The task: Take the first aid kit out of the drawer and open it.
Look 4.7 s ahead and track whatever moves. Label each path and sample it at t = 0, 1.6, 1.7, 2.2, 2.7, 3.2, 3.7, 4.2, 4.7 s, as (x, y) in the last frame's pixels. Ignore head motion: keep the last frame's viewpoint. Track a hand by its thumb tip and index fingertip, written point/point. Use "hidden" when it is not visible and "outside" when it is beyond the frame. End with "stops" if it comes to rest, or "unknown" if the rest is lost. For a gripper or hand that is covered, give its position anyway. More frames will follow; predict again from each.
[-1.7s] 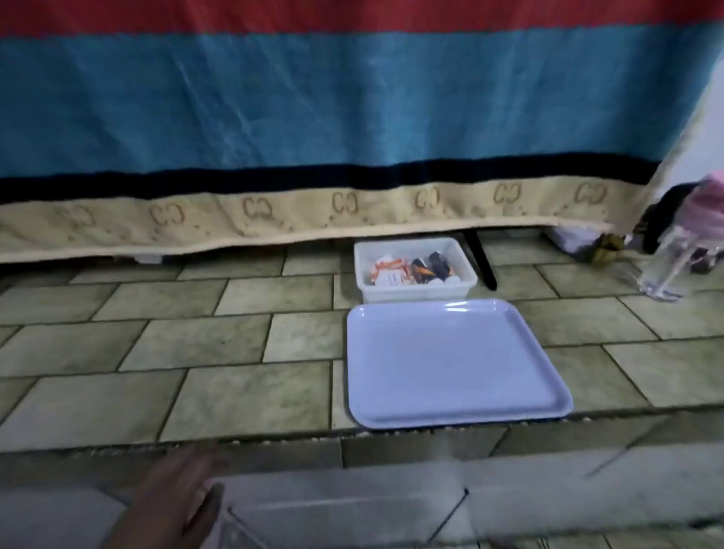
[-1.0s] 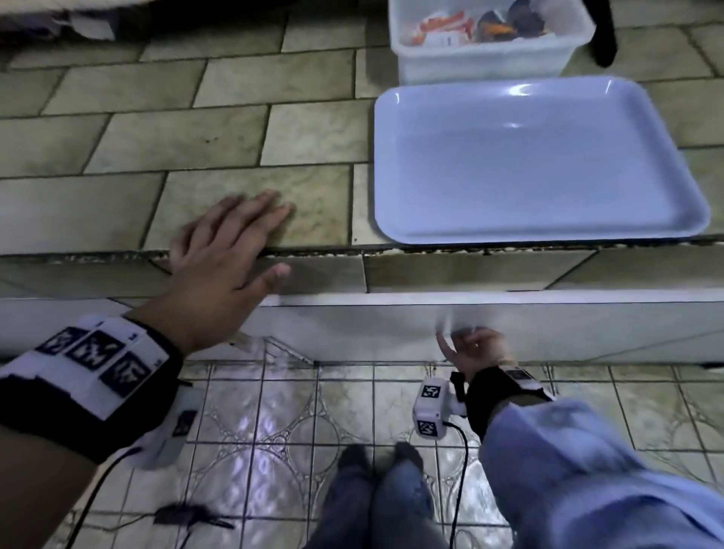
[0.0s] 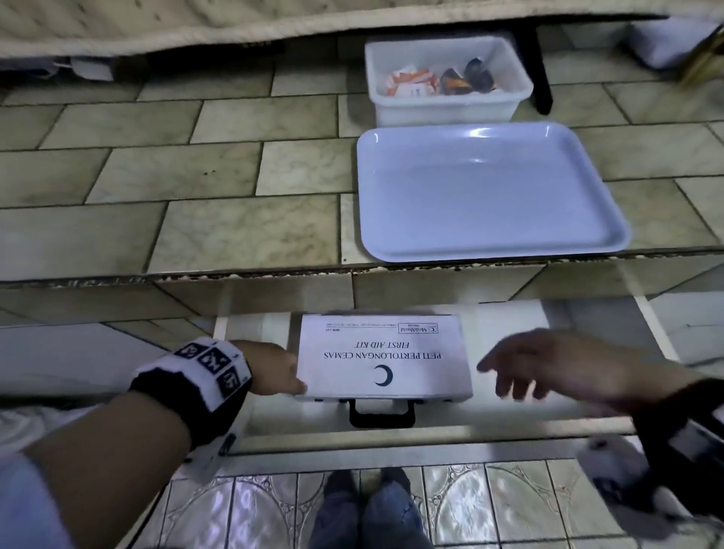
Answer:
white drawer: (452, 396) (452, 396) (452, 396) (452, 396) (431, 356) (344, 338) (344, 338) hidden hidden
white first aid kit case: (384, 360) (156, 160) (156, 147) (178, 154) (178, 154) (178, 154) (175, 138) (220, 92) (228, 67)
left hand: (309, 381)/(291, 376) outside/(6, 157) outside/(15, 124) (283, 399)/(294, 377) (297, 456)/(296, 377) (208, 297)/(195, 273) (77, 164)/(108, 178) (155, 113)/(157, 127) (125, 83)/(124, 83)
right hand: (486, 366)/(479, 379) (310, 122)/(281, 126) (294, 121)/(267, 119) (410, 417)/(403, 409) (454, 400)/(488, 385) (363, 294)/(392, 297) (256, 128)/(255, 157) (296, 87)/(298, 113) (316, 37)/(330, 61)

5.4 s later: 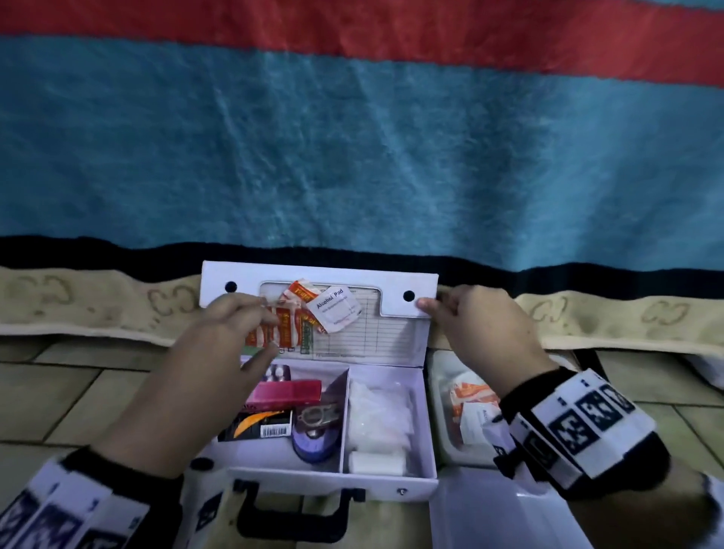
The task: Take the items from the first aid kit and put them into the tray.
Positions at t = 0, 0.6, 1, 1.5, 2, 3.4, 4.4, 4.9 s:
white first aid kit case: (322, 396) (313, 379) (313, 379) (313, 379) (313, 379) (313, 379) (275, 397) (288, 394)
clear plastic container lid: (469, 396) (532, 405) (528, 339) outside (712, 417) hidden hidden hidden
blue round tape roll: (316, 444) (316, 444) (316, 444) (316, 444) (316, 444) (316, 444) (290, 442) (298, 418)
left hand: (279, 347)/(284, 322) (422, 396)/(426, 372) outside/(434, 506) (491, 457)/(510, 455) (503, 488)/(523, 489) (363, 440)/(363, 424) (226, 466)/(227, 472) (232, 472)/(231, 470)
right hand: (417, 294)/(452, 322) (453, 470)/(487, 466) (552, 347)/(561, 382) outside outside (527, 531)/(501, 497) (309, 431)/(313, 424) (298, 427)/(319, 431)

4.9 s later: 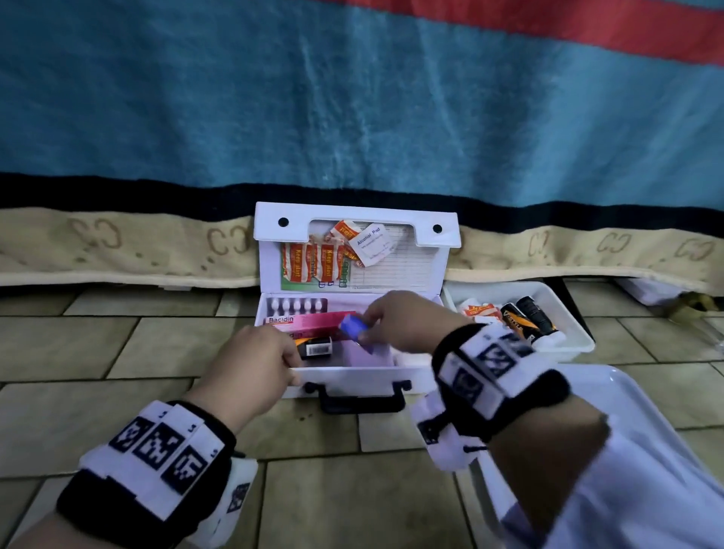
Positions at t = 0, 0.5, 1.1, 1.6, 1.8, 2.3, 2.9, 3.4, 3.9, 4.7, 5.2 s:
white first aid kit case: (353, 303) (364, 307) (357, 301) (360, 298) (359, 299) (364, 304) (360, 299) (355, 287) (357, 292) (364, 309) (359, 298)
blue round tape roll: (354, 328) (506, 402) hidden hidden hidden (494, 397) stops
small packet of safety pins: (368, 332) (368, 332) (361, 343) (355, 353) (353, 356) (504, 367) (499, 395) stops
pink Bacidin box: (308, 324) (308, 324) (308, 324) (308, 324) (308, 324) (308, 324) (308, 324) (289, 321) (310, 324) (555, 382) (586, 382)
right hand: (357, 333)/(369, 339) (512, 416)/(515, 405) (362, 335)/(352, 317) (352, 342)/(354, 332) (358, 348)/(352, 338) (515, 381)/(508, 373) (418, 313)/(412, 321) (323, 330)/(310, 317) (350, 320)/(341, 307) (590, 381)/(572, 369) (334, 340)/(331, 331)

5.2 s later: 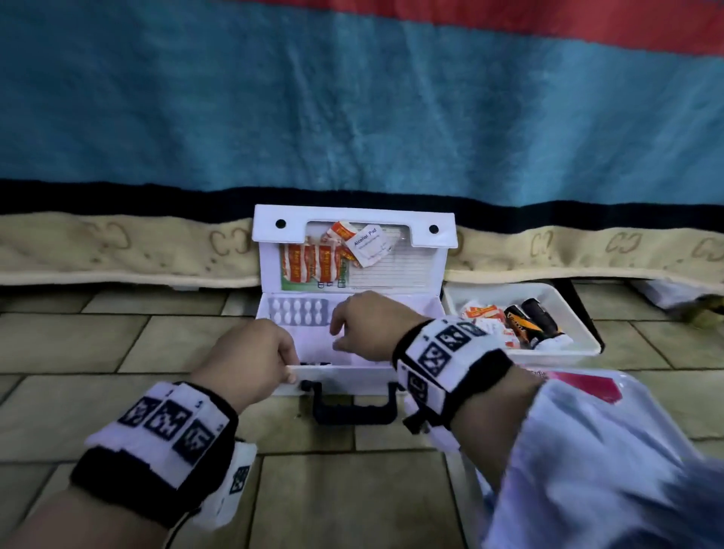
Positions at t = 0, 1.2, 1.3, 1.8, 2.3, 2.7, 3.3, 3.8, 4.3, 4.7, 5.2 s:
black and orange tube: (317, 363) (501, 454) (501, 459) stops
blister pack of white pills: (299, 311) (299, 311) (299, 311) (299, 311) (301, 326) (475, 293) (562, 438) (566, 437) (572, 436) stops
small white gauze roll: (415, 360) (415, 360) (415, 360) (415, 360) (415, 360) (415, 360) (415, 360) (415, 360) (416, 351) (609, 398) hidden
left hand: (296, 382)/(298, 377) (298, 383)/(296, 377) (298, 384)/(296, 379) (299, 378)/(298, 368) (300, 376)/(299, 370) (311, 375)/(309, 372) (335, 381)/(334, 373) stops
right hand: (332, 340)/(330, 331) (513, 487)/(542, 490) (494, 459)/(517, 465) (319, 330)/(325, 315) (324, 342)/(323, 331) (496, 338)/(490, 329) (580, 488)/(577, 477) (416, 353)/(405, 340) (412, 350)/(412, 344) (611, 403)/(627, 425) (497, 335)/(495, 335)

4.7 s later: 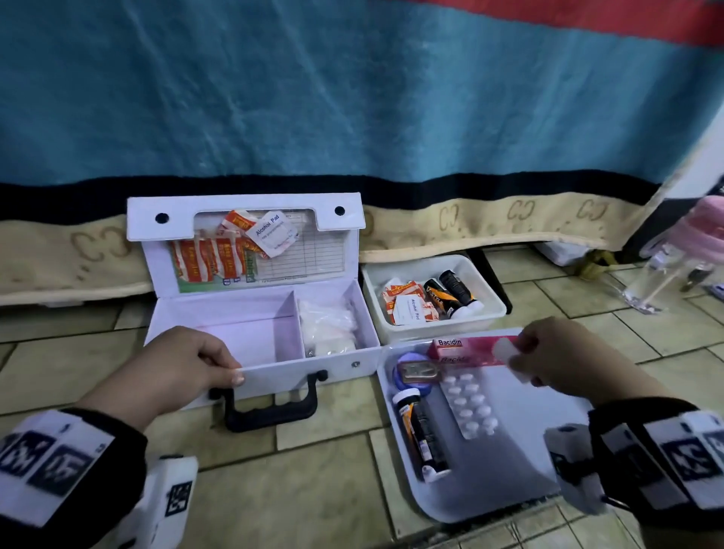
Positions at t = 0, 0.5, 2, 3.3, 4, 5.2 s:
small white gauze roll: (509, 354) hidden (500, 384) (500, 384) (500, 384) hidden
wrapped crepe bandage roll: (331, 342) (331, 342) (551, 328) hidden (534, 342) (534, 342)
clear bag of cotton swabs: (326, 317) (326, 317) (326, 317) (363, 284) (526, 390) hidden
flat white dressing pack: hidden hidden (324, 326) (324, 326) (324, 326) (319, 293)
right hand: (510, 359)/(524, 377) (405, 311)/(406, 311) (542, 313)/(568, 343) (370, 294)/(371, 279) (508, 376)/(544, 373) (337, 283)/(333, 286)

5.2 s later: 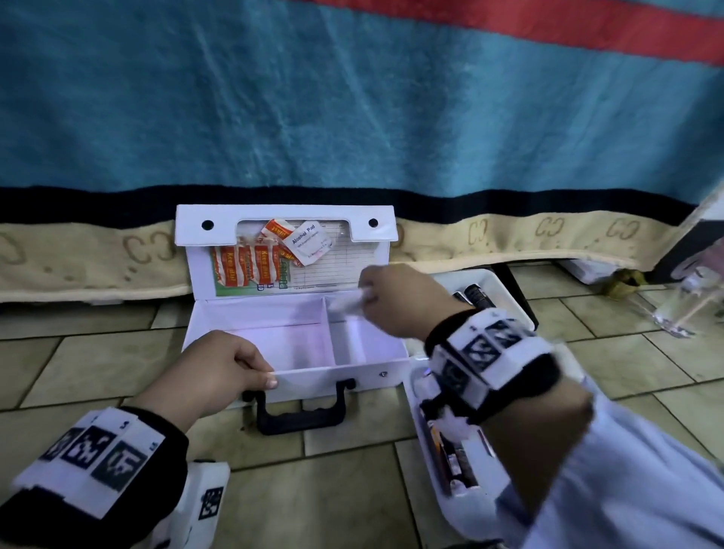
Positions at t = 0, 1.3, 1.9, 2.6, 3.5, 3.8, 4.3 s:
white first aid kit case: (292, 303) (290, 304) (285, 301) (289, 298) (444, 299) stops
flat white dressing pack: (351, 302) (483, 459) stops
white alcohol pad sachet: (308, 242) (308, 242) (308, 242) (306, 256) (581, 412) (590, 436) (632, 463)
orange plaster strips: (278, 231) (278, 231) (278, 231) (284, 235) (588, 366) (581, 386) (531, 391)
left hand: (280, 383)/(272, 383) (278, 385)/(269, 387) (279, 380)/(267, 385) (278, 378)/(261, 386) (603, 389)/(582, 368) (579, 399)/(587, 394) (521, 391)/(539, 389)
right hand: (368, 293)/(363, 295) (399, 363)/(372, 325) (347, 234)/(327, 217) (301, 243)/(306, 247) (586, 392)/(613, 415) (588, 425)/(595, 428) (659, 464)/(657, 462)

